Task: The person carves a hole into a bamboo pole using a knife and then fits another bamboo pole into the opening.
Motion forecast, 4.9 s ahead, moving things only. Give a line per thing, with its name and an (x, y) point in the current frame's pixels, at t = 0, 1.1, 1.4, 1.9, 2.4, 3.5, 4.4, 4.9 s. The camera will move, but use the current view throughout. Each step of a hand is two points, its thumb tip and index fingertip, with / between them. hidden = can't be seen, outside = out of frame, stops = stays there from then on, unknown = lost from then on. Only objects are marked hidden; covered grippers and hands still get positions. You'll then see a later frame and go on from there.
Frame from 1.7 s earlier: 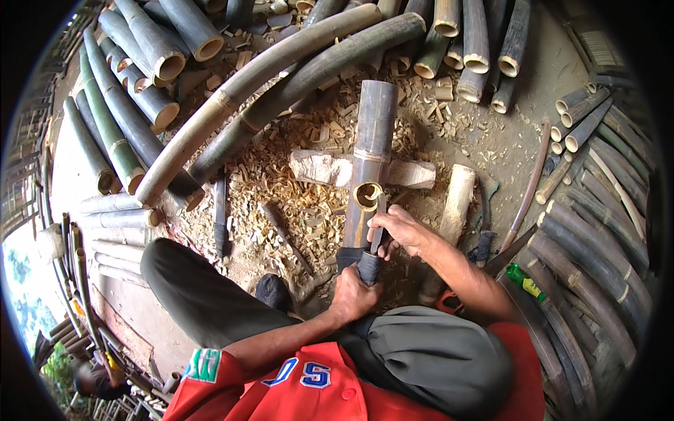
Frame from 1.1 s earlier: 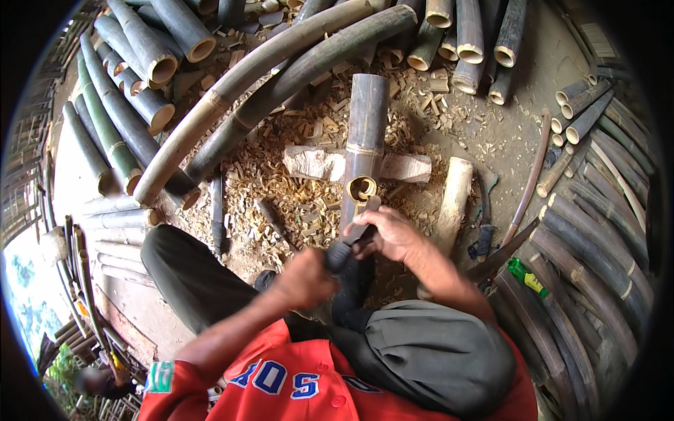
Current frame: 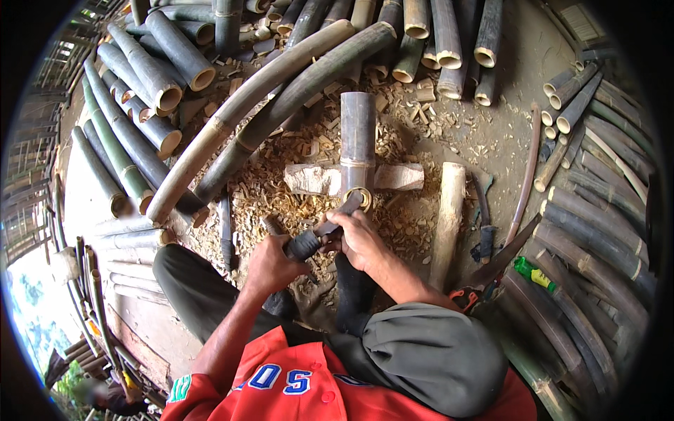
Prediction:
curved carving knife with black-wrapped handle: (312, 239) (330, 205) (230, 225) (403, 229) (424, 154) (405, 208) (394, 210) (375, 215)
left hand: (302, 265)/(292, 250) (379, 202)/(388, 152) (295, 218)/(263, 138) (390, 251)/(428, 215) (391, 198)/(366, 144) (411, 227)/(441, 200) (415, 226)/(422, 160) (419, 217)/(399, 164)
right hand: (330, 212)/(323, 219) (360, 190)/(364, 187) (289, 205)/(279, 191) (393, 215)/(397, 204) (395, 177)/(397, 176) (413, 194)/(419, 186) (412, 217)/(406, 198) (406, 214)/(403, 204)

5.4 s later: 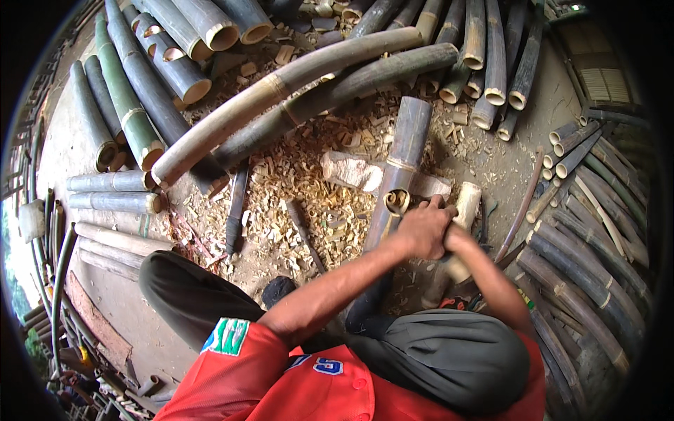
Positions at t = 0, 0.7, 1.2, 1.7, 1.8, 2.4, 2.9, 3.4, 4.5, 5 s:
curved carving knife with black-wrapped handle: (442, 253) (472, 205) (441, 238) (432, 247) (422, 256) (430, 264) (413, 239) (409, 235) (411, 236) (414, 239)
long pale bamboo pole: (269, 89) (269, 89) (269, 89) (269, 89) (269, 89) (288, 76) (338, 73) (368, 104) (349, 165) (353, 170)
left hand: (431, 245)/(449, 208) (443, 216)/(461, 166) (442, 244)/(456, 195) (434, 255)/(456, 215) (427, 258)/(446, 226) (307, 84)/(293, 48) (323, 136)/(326, 110) (332, 240)/(351, 196) (340, 224)/(358, 195) (345, 224)/(359, 180)
right hand: (410, 236)/(409, 218) (429, 196)/(428, 194) (422, 218)/(421, 218) (412, 231)/(417, 235) (408, 225)/(409, 235) (422, 254)/(429, 248) (406, 250)/(422, 232) (402, 243)/(404, 231) (402, 248)/(407, 235) (403, 249)/(409, 235)

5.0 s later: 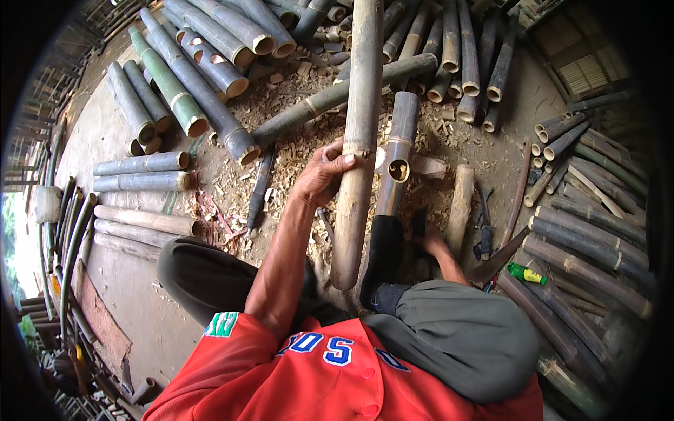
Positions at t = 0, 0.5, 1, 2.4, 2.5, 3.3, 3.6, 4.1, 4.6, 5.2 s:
curved carving knife with black-wrapped handle: (419, 225) (421, 225) (419, 225) (419, 228) (419, 227) (419, 243) (419, 243) (419, 243) (419, 243) (431, 219)
long pale bamboo pole: (359, 149) (360, 140) (354, 142) (455, 100) (458, 100) (501, 124) (532, 151) (516, 171) (450, 55) (313, 75)
left hand: (353, 158)/(363, 142) (371, 166)/(360, 140) (365, 170)/(336, 146) (457, 141)/(463, 101) (460, 144)/(467, 104) (442, 173)/(472, 131) (459, 191)/(488, 147) (469, 201)/(480, 144) (452, 87)/(426, 68) (394, 93)/(389, 55)

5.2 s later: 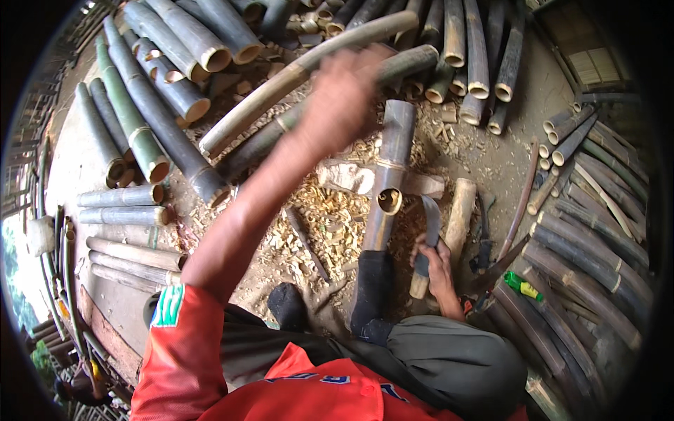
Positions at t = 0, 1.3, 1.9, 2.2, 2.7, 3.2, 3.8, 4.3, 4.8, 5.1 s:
curved carving knife with black-wrapped handle: (425, 250) (415, 204) (379, 255) (363, 235) (390, 259) (356, 240) (370, 201) (389, 260) (355, 229) (392, 259)
long pale bamboo pole: (290, 79) (274, 65) stops
left hand: (387, 114)/(382, 62) (448, 233)/(460, 173) (365, 287)/(360, 236) (336, 252)/(333, 236) (391, 293)/(370, 274) (360, 263)/(341, 256) (341, 201)/(345, 184) (396, 287)/(378, 280) (335, 257)/(322, 240) (398, 284)/(381, 280)
right hand: (423, 245)/(419, 241) (439, 232)/(430, 210) (401, 232)/(381, 236) (383, 223)/(364, 228) (399, 224)/(390, 239) (370, 213)/(366, 218) (382, 203)/(367, 207) (387, 226)/(390, 243) (377, 216)/(362, 223) (391, 222)/(389, 244)

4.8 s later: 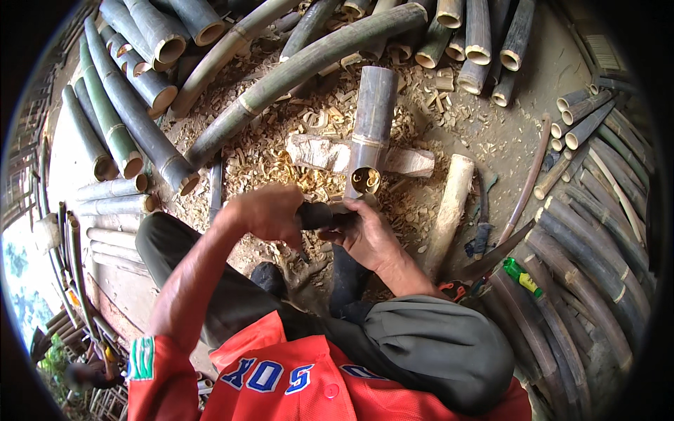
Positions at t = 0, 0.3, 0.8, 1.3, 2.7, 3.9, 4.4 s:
curved carving knife with black-wrapped handle: (321, 215) (370, 243) (316, 205) (350, 230) (427, 151) (395, 198) (394, 253)
left hand: (297, 246)/(286, 227) (378, 270)/(361, 264) (296, 228)/(286, 209) (325, 264)/(324, 243) (418, 181)/(392, 125) (436, 205)/(431, 141) (334, 183)/(318, 131)
right hand: (349, 198)/(333, 206) (370, 202)/(368, 226) (348, 184)/(331, 190) (351, 216)/(339, 213) (394, 162)/(399, 160) (417, 195)/(415, 180) (386, 236)/(388, 232)

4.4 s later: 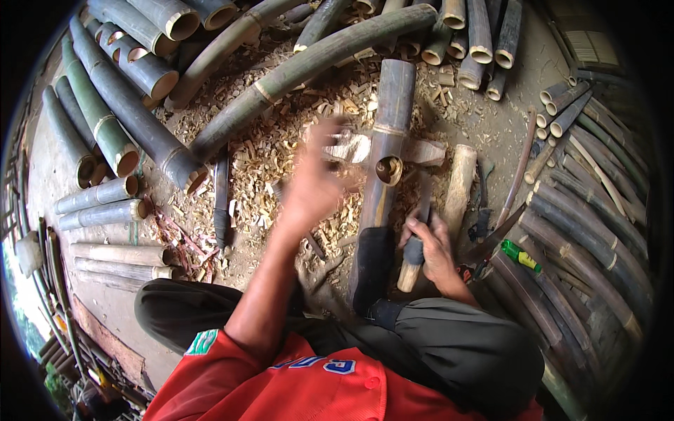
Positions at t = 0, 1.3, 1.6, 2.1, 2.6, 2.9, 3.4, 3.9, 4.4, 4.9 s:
curved carving knife with black-wrapped handle: (417, 240) (407, 227) stops
wooden-handled chisel: (307, 237) (354, 157) (374, 182) (370, 190) (361, 181) (394, 190) (430, 201) (429, 186) (465, 150) (410, 104)
pale wooden log mallet: (456, 205) (519, 201) (442, 217) (448, 206) (445, 205) (424, 216) (562, 231) (502, 243) (512, 231) (504, 215)
left hand: (368, 170)/(348, 119) (357, 121)/(352, 131) (373, 135)/(370, 121) (385, 162)/(386, 157) (378, 161)/(384, 166) (375, 150)/(377, 143) (442, 215)/(437, 202) (444, 193)/(439, 183) (483, 165)/(462, 156) (427, 103)/(416, 103)
right hand: (409, 223)/(408, 220) (493, 247)/(540, 126) (471, 219)/(424, 151) (463, 224)/(464, 148) (460, 227)/(473, 147) (456, 244)/(425, 168) (512, 273)/(557, 215) (470, 272)/(508, 226) (475, 254)/(515, 217) (475, 242)/(515, 196)

